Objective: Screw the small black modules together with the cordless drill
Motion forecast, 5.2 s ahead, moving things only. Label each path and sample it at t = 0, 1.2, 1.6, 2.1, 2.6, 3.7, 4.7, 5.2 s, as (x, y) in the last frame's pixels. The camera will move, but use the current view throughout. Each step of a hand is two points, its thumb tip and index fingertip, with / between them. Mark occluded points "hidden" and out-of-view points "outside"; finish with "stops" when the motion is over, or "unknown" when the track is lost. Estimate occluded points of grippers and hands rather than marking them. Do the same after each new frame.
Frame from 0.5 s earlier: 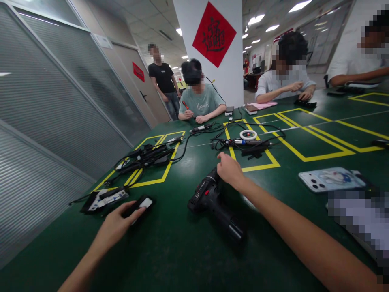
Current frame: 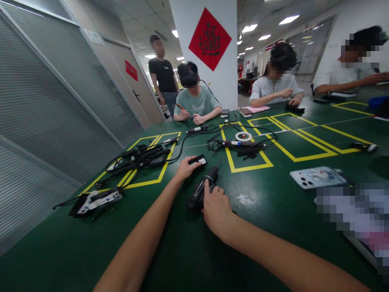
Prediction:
black cordless drill: (205, 191) (239, 182) (238, 182) (238, 183) (234, 182) (232, 181) (237, 181) (237, 180)
small black module with white label: (198, 161) (204, 162) stops
left hand: (201, 164)/(198, 158) (206, 164)/(208, 159) (206, 163)/(208, 160) (207, 164)/(208, 160) (207, 165)/(208, 156) (206, 165)/(207, 155) (206, 165)/(205, 157) (206, 165)/(204, 158)
right hand: (206, 207)/(208, 180) (226, 187)/(225, 184) (228, 188)/(225, 187) (226, 189)/(225, 188) (224, 189)/(225, 191) (224, 189)/(222, 189) (225, 189)/(225, 189) (226, 189)/(225, 188)

